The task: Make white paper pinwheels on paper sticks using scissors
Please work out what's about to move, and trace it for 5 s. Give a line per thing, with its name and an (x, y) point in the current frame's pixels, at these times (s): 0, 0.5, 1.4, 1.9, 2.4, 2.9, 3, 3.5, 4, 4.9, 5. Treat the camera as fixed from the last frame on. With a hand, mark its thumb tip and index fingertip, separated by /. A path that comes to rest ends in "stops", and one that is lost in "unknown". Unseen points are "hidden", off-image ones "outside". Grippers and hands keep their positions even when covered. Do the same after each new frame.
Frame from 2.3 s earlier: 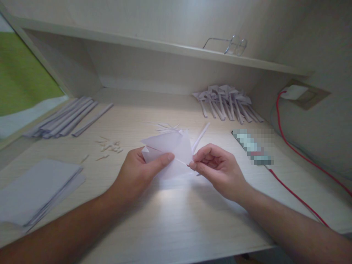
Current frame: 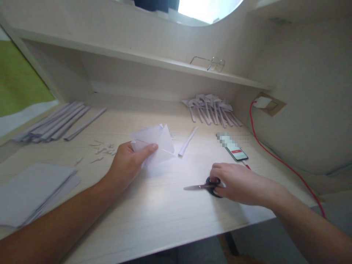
white folded pinwheel paper: (156, 144) (146, 136) (143, 137) (143, 137) (161, 158) (165, 163) (166, 159) (163, 156) (149, 141) stops
black-handled scissors: (208, 186) (197, 156) (185, 168) (186, 169) (204, 144) (197, 151) (198, 150) (198, 151) (190, 163) stops
left hand: (160, 146)/(157, 150) (150, 137)/(148, 133) (149, 138)/(147, 129) (150, 138)/(148, 131) (163, 159)/(158, 162) (167, 156)/(166, 154) (167, 154)/(167, 150) (168, 155)/(165, 155) (153, 140)/(152, 135) (155, 140)/(155, 137) (155, 140)/(154, 138)
right hand: (220, 188)/(213, 186) (193, 170)/(197, 162) (181, 184)/(189, 177) (180, 185)/(191, 178) (188, 158)/(193, 154) (183, 164)/(190, 160) (183, 161)/(190, 159) (183, 162)/(190, 160) (185, 176)/(193, 175) stops

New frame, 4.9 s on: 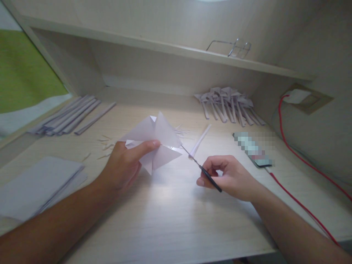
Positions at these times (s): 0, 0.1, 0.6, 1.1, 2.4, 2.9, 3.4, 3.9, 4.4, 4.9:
white folded pinwheel paper: (157, 142) (157, 142) (157, 142) hidden (181, 157) (175, 155) (154, 137) (158, 140) (157, 138) (177, 174)
black-handled scissors: (202, 169) (202, 169) (202, 169) (225, 145) (215, 150) (206, 156) (198, 172) (198, 174) (198, 174) (220, 151)
right hand: (195, 184)/(206, 183) (195, 184)/(207, 183) (195, 183)/(208, 183) (205, 161)/(208, 156) (198, 158)/(204, 156) (188, 169)/(196, 167) (193, 187)/(202, 186) (192, 189)/(201, 189) (191, 191)/(205, 189) (200, 166)/(203, 161)

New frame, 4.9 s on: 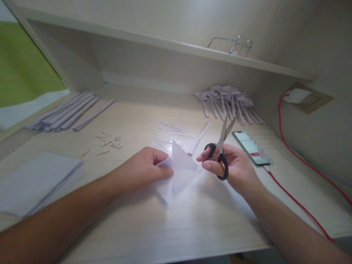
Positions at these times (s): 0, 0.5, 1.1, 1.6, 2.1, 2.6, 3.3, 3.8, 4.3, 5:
white folded pinwheel paper: (176, 171) (176, 163) (177, 154) (176, 156) (156, 137) (155, 136) (153, 133) (107, 123) (52, 110) (18, 109)
black-handled scissors: (219, 149) (215, 151) (214, 151) (213, 156) (201, 163) (196, 171) (201, 170) (213, 161) (206, 156) (196, 147)
left hand: (173, 173)/(168, 179) (179, 158)/(177, 147) (188, 165)/(190, 160) (182, 161)/(184, 159) (164, 140)/(163, 137) (161, 138)/(161, 133) (161, 136)/(157, 136) unknown
right hand: (199, 164)/(203, 159) (196, 161)/(202, 160) (195, 159)/(201, 157) (193, 162)/(198, 162) (193, 177)/(200, 177) (192, 186)/(200, 187) (200, 183)/(206, 180) (215, 167)/(221, 170) (148, 146)/(150, 149) (100, 146)/(107, 142)

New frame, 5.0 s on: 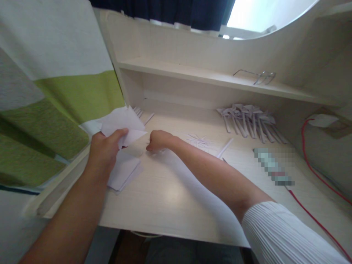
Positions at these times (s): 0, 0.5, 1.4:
white folded pinwheel paper: (124, 126) (155, 138) (215, 161)
right hand: (149, 149)/(152, 146) (163, 140)/(160, 137) (229, 153)/(226, 154)

